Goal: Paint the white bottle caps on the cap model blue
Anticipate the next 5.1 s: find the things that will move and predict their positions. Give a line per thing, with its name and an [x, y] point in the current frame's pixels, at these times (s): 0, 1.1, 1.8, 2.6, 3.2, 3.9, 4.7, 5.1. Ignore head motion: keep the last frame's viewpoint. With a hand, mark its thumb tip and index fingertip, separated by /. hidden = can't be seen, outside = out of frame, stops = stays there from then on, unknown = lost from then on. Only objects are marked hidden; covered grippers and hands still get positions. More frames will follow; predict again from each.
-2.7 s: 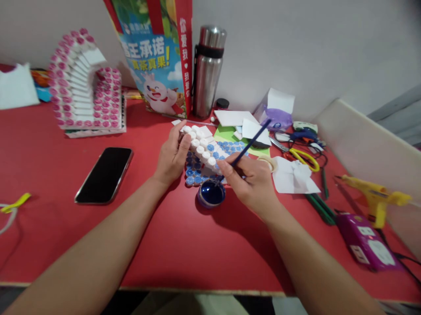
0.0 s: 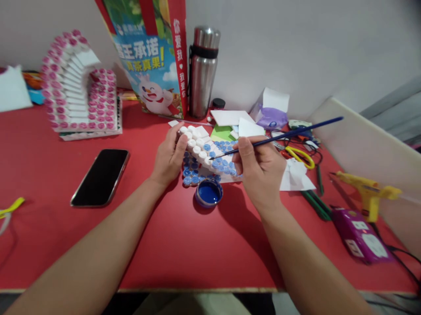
blue paintbrush: [276, 138] [274, 139] [270, 142] [276, 142] [270, 144] [271, 141] [273, 139] [259, 141]
right hand: [240, 133]/[235, 150] [238, 133]/[235, 150] [229, 140]/[228, 151] [232, 140]/[230, 152] [228, 143]/[226, 153] [231, 140]/[230, 155] [234, 137]/[234, 152] [222, 148]/[227, 168]

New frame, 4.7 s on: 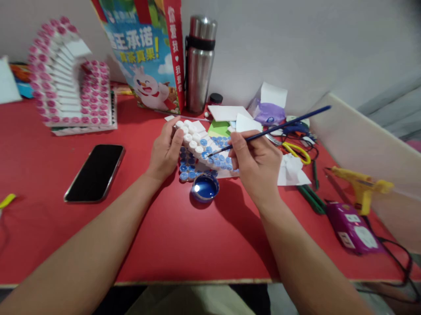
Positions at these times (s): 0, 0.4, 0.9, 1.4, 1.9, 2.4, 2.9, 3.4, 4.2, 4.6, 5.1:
blue paintbrush: [269, 131] [255, 134] [231, 141] [242, 139] [252, 135] [251, 135] [252, 136] [260, 133] [273, 134] [274, 132] [279, 132]
right hand: [230, 130]/[231, 146] [218, 141]/[223, 162] [205, 156]/[217, 173] [213, 148]/[223, 168] [224, 131]/[230, 153] [217, 142]/[224, 163] [213, 148]/[221, 165] [216, 145]/[226, 164] [230, 131]/[230, 147] [231, 131]/[231, 147] [233, 130]/[233, 145]

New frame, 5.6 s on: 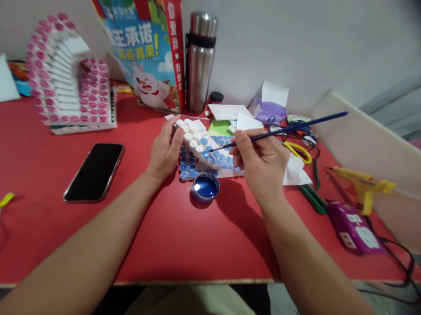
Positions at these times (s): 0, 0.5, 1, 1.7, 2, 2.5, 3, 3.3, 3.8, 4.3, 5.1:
blue paintbrush: [278, 132] [274, 133] [277, 133] [278, 132] [273, 132] [271, 133] [268, 138] [271, 136] [289, 131] [285, 129] [270, 133]
right hand: [233, 127]/[231, 144] [229, 129]/[230, 145] [230, 130]/[231, 146] [230, 129]/[231, 145] [231, 129]/[232, 147] [230, 130]/[230, 145] [221, 138]/[222, 146] [222, 137]/[224, 148] [265, 110]/[254, 128] [241, 127]/[237, 148] [225, 130]/[222, 142]

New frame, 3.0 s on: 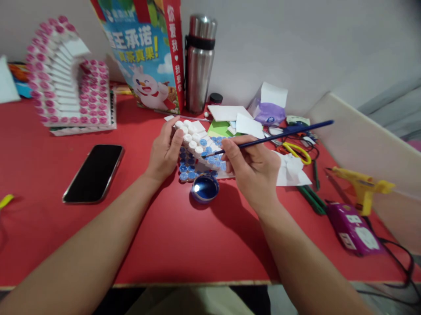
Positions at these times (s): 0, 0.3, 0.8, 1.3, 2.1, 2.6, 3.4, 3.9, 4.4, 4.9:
blue paintbrush: [268, 139] [270, 137] [289, 132] [284, 130] [269, 135] [292, 129] [256, 139] [265, 135] [260, 138] [259, 138]
blue and white bottle cap model: [205, 153] [206, 154] [210, 153] [208, 152] [204, 152] [207, 153] [217, 155] stops
left hand: [181, 130]/[182, 118] [181, 130]/[182, 118] [181, 129]/[181, 119] [181, 129]/[180, 118] [181, 130]/[181, 118] [181, 130]/[181, 118] [169, 125]/[169, 119] [182, 131]/[182, 137] [216, 161]/[215, 155] [219, 164]/[213, 162]
right hand: [221, 139]/[222, 148] [221, 138]/[223, 149] [265, 111]/[254, 129] [241, 129]/[236, 150] [224, 131]/[222, 143] [246, 121]/[239, 144] [257, 108]/[246, 140] [261, 106]/[247, 141] [261, 103]/[249, 139] [261, 101]/[247, 140]

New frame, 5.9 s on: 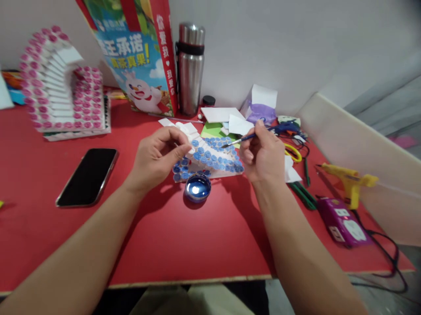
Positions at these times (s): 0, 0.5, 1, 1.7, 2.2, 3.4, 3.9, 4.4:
blue paintbrush: [253, 136] [310, 130] [292, 131] [289, 131] outside [246, 146] [263, 145] [266, 147]
left hand: [199, 146]/[186, 149] [153, 117]/[139, 126] [206, 150]/[198, 155] [205, 153]/[206, 153] outside [155, 120]/[158, 132] [165, 125]/[171, 134] [155, 122]/[165, 133]
right hand: [262, 102]/[250, 135] [314, 113]/[300, 126] [302, 104]/[280, 129] [300, 109]/[277, 128] outside [228, 144]/[227, 155] [249, 130]/[256, 152] [256, 126]/[260, 149]

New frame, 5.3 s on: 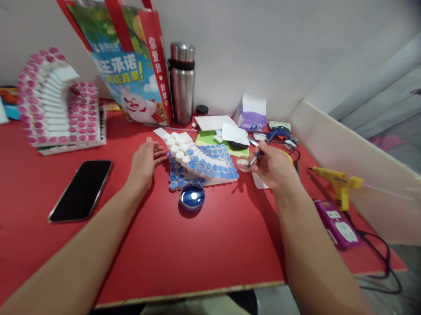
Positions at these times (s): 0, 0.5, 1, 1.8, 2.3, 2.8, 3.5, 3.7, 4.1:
blue paintbrush: [262, 150] [313, 125] [262, 160] [262, 154] [236, 177] [288, 155] [245, 157] [245, 157] [248, 156]
round beige and white lid: [243, 164] [243, 164] [244, 164] [247, 154] [211, 165] [155, 128] [150, 150] stops
left hand: [148, 129]/[158, 144] [151, 131]/[160, 144] [156, 133]/[164, 146] [149, 130]/[154, 136] [223, 189]/[217, 148] [176, 145]/[149, 108] [154, 147]/[150, 138] [165, 163]/[166, 156] [167, 156]/[165, 155]
right hand: [257, 129]/[256, 151] [280, 134]/[273, 131] [245, 164]/[259, 162] [243, 158]/[257, 156] [202, 187]/[230, 174] [273, 131]/[273, 146] [236, 149]/[242, 156] [235, 149]/[240, 156] [240, 146]/[242, 153]

